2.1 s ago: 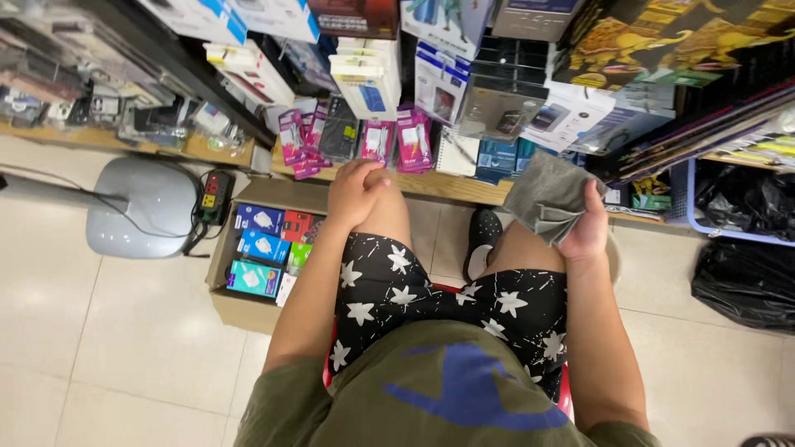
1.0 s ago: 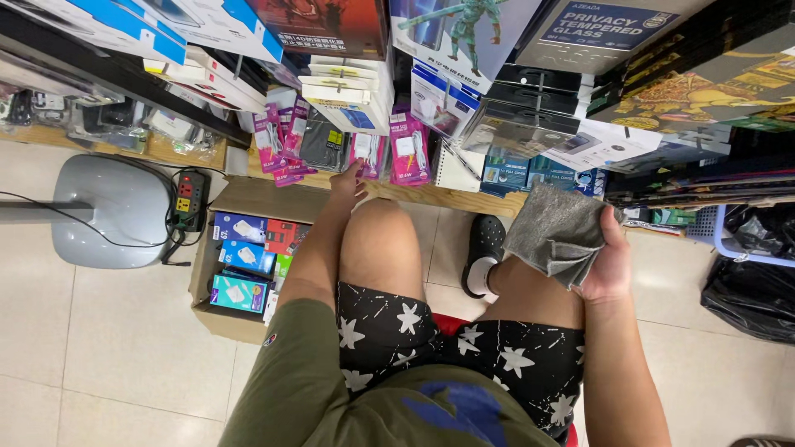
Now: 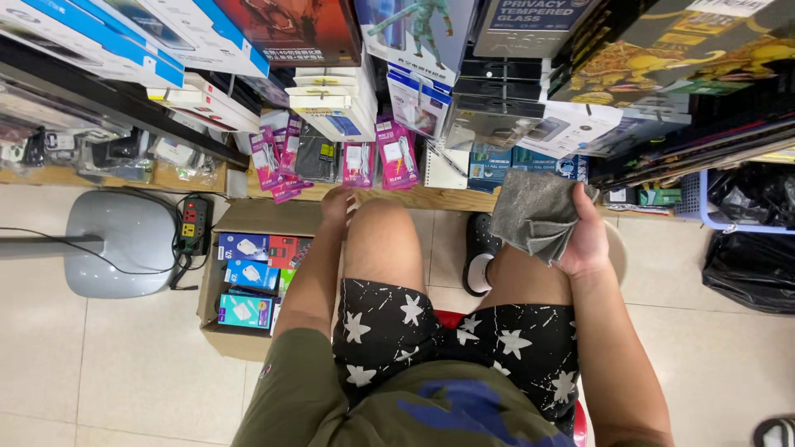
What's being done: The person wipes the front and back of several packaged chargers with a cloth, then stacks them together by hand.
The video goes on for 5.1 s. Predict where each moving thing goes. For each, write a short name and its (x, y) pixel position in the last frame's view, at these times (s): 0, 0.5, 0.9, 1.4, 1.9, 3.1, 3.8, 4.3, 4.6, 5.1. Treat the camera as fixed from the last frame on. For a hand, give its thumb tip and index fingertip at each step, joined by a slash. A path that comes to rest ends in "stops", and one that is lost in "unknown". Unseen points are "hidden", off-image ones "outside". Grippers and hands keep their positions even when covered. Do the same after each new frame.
pink charger package: (358, 163) (358, 159) (356, 164) (303, 222) (411, 199) (440, 310) (427, 306) (438, 323) (413, 306) (422, 296)
gray cloth: (535, 215) (533, 211) (532, 213) (540, 216) (546, 220) (464, 342) (459, 361) (481, 362) (466, 360) (520, 330)
left hand: (356, 187)/(347, 185) (357, 168)/(337, 173) (353, 184)/(347, 183) (303, 253)/(293, 256) (399, 289)/(384, 259) (424, 372)/(454, 299) (411, 374)/(424, 295) (407, 380)/(441, 310) (380, 342)/(436, 299) (407, 366)/(414, 281)
right hand: (578, 177)/(536, 178) (577, 179)/(540, 174) (577, 182)/(539, 176) (588, 186)/(546, 180) (591, 194)/(557, 187) (467, 423)/(453, 322) (464, 417)/(464, 348) (508, 428)/(492, 347) (464, 416)/(455, 359) (582, 341)/(571, 324)

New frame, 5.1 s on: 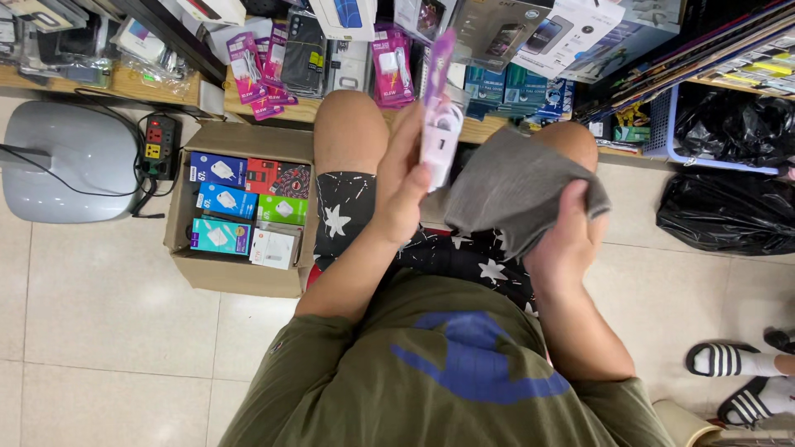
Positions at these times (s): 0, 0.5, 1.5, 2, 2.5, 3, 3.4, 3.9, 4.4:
pink charger package: (440, 114) (455, 133) (428, 134) (388, 114) (392, 121) (368, 128) (434, 139) (412, 135) (376, 109)
gray cloth: (519, 186) (473, 192) (456, 166) (419, 198) (424, 231) (462, 207) (521, 114) (468, 151) (453, 210)
left hand: (425, 176)/(432, 101) (442, 212)/(449, 126) (418, 156)/(428, 100) (353, 127)/(395, 99) (357, 138)/(415, 96) (318, 133)/(385, 76) (394, 138)/(425, 136) (371, 139)/(407, 143) (338, 128)/(374, 120)
right hand: (580, 184)/(568, 175) (461, 227)/(471, 155) (439, 227)/(435, 162) (403, 247)/(399, 210) (411, 274)/(398, 239) (486, 204)/(474, 198) (547, 146)/(543, 103) (470, 195)/(468, 149) (477, 204)/(466, 184)

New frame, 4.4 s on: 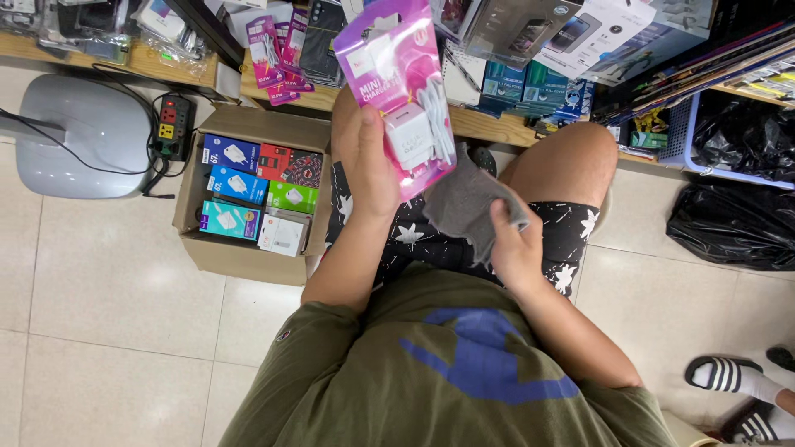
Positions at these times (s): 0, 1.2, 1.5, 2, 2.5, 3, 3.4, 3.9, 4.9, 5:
pink charger package: (402, 97) (465, 195) (479, 179) (457, 191) (470, 172) (436, 114) (473, 126) (498, 141) (459, 252) (476, 228)
gray cloth: (470, 205) (543, 175) (580, 156) (505, 145) (601, 167) (471, 140) (487, 176) (515, 191) (508, 172) (526, 153)
left hand: (363, 114)/(398, 108) (452, 158)/(511, 169) (456, 148)/(499, 162) (443, 152)/(480, 168) (438, 169)/(481, 138) (430, 157)/(448, 115) (453, 181)/(470, 120) (481, 193)/(499, 134) (460, 196)/(496, 167) (461, 198)/(497, 170)
right hand: (494, 200)/(483, 180) (537, 220)/(528, 173) (621, 145)/(586, 151) (497, 197)/(487, 158) (649, 121)/(614, 116) (457, 194)/(444, 143) (476, 196)/(469, 166) (525, 167)/(502, 161) (478, 254)/(463, 188) (503, 229)/(485, 164)

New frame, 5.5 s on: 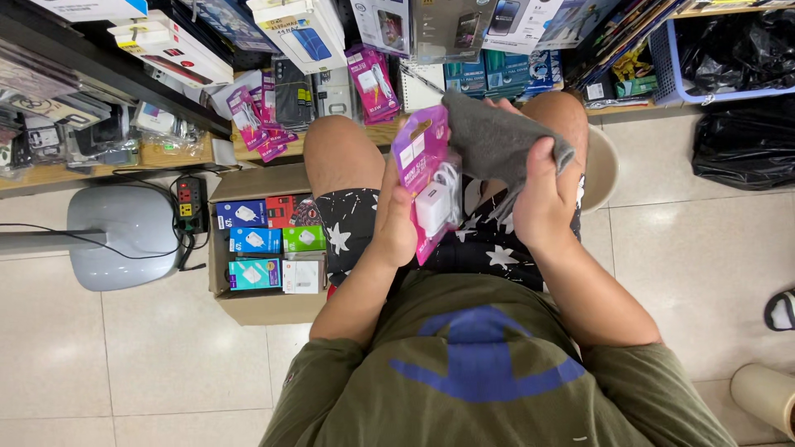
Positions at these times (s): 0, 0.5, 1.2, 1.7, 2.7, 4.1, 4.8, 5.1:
pink charger package: (429, 181) (406, 149) (410, 172) (400, 143) (402, 181) (349, 144) (348, 144) (327, 154)
gray cloth: (501, 147) (440, 187) (460, 199) (448, 199) (416, 172) (402, 221) (397, 225) (388, 234)
left hand: (394, 188)/(406, 126) (412, 186)/(406, 129) (431, 222)/(431, 173) (392, 179)/(389, 124) (387, 157)/(397, 127) (318, 159)/(378, 116) (324, 167)/(380, 118) (305, 179)/(357, 128)
right hand: (545, 139)/(498, 116) (450, 197)/(421, 145) (472, 173)/(418, 158) (461, 168)/(420, 182) (414, 223)/(402, 184) (394, 280)/(379, 245) (385, 274)/(373, 244) (377, 280)/(365, 246)

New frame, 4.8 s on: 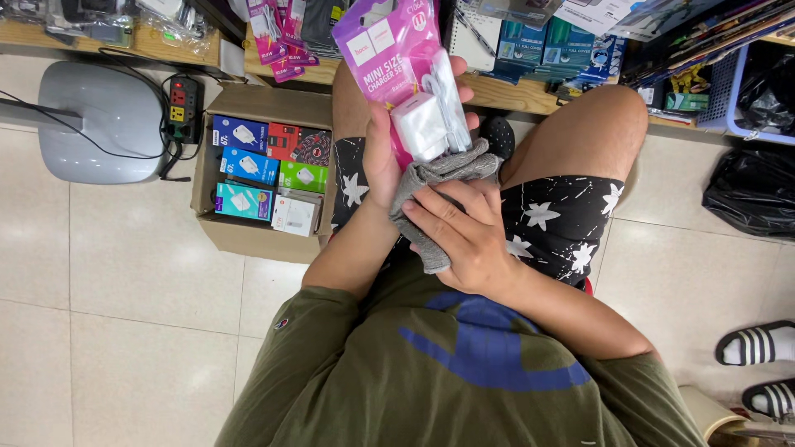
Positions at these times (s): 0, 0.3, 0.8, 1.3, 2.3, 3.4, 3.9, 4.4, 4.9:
pink charger package: (405, 84) (387, 91) (370, 99) (429, 98) (364, 84) (381, 91) (381, 91) (438, 97) (435, 81)
gray cloth: (437, 192) (426, 200) (471, 165) (555, 132) (474, 189) (462, 177) (464, 180) (482, 205) (508, 178)
left hand: (372, 106)/(447, 64) (354, 115)/(429, 68) (320, 96)/(397, 52) (386, 96)/(423, 87) (325, 89)/(345, 59) (336, 102)/(400, 55) (331, 92)/(414, 50) (396, 104)/(409, 53) (418, 107)/(429, 36)
right hand: (412, 242)/(406, 206) (403, 247)/(397, 207) (450, 210)/(452, 179) (619, 135)/(608, 118) (483, 185)/(461, 171) (444, 204)/(447, 176) (449, 214)/(448, 187) (489, 165)/(487, 168) (527, 171)/(501, 160)

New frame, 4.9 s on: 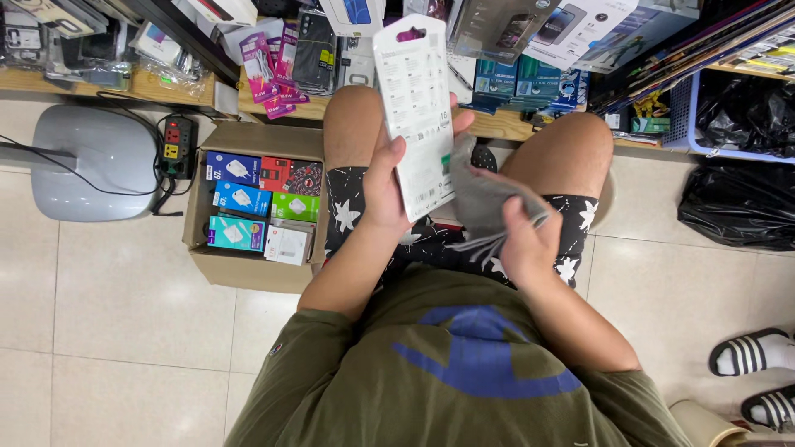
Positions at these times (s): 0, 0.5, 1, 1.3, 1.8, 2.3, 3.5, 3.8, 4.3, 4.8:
pink charger package: (417, 118) (446, 147) (434, 117) (472, 127) (487, 185) (446, 141) (492, 197) (473, 162) (478, 142) (490, 189)
gray cloth: (488, 201) (525, 180) (450, 193) (471, 177) (497, 88) (541, 135) (538, 122) (571, 125) (465, 198) (568, 147)
left hand: (403, 141)/(410, 79) (418, 156)/(442, 111) (404, 139)/(412, 105) (425, 154)/(442, 122) (461, 175)/(495, 151) (416, 128)/(455, 113) (477, 187)/(506, 182) (438, 151)/(479, 142) (426, 150)/(469, 154) (463, 179)/(499, 161)
right hand: (504, 194)/(481, 185) (580, 150)/(516, 127) (417, 276)/(401, 229) (426, 253)/(411, 205) (505, 103)/(501, 57) (550, 197)/(540, 124) (542, 132)/(544, 86) (615, 106)/(583, 99) (438, 260)/(421, 209) (589, 126)/(575, 81)

